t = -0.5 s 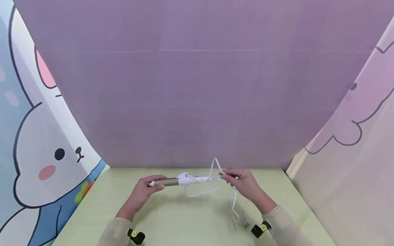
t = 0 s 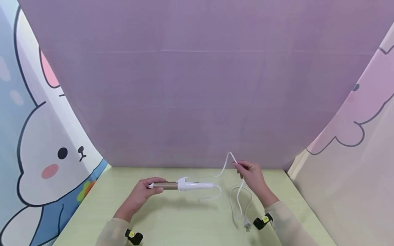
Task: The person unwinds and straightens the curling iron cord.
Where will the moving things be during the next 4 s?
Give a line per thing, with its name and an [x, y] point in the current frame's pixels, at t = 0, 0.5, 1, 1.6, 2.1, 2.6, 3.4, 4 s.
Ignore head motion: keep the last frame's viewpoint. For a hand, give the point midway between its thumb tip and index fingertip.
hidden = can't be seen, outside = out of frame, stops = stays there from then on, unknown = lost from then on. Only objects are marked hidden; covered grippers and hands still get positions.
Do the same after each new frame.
white curling iron with cord: [183, 185] [172, 182] [161, 181] [157, 183] [156, 186] [156, 187] [156, 193] [157, 191]
left hand: [163, 186] [153, 185] [142, 184] [138, 185] [137, 189] [137, 189] [138, 193] [139, 194]
right hand: [232, 165] [238, 169] [245, 175] [253, 181] [256, 182] [257, 184] [256, 187] [256, 187]

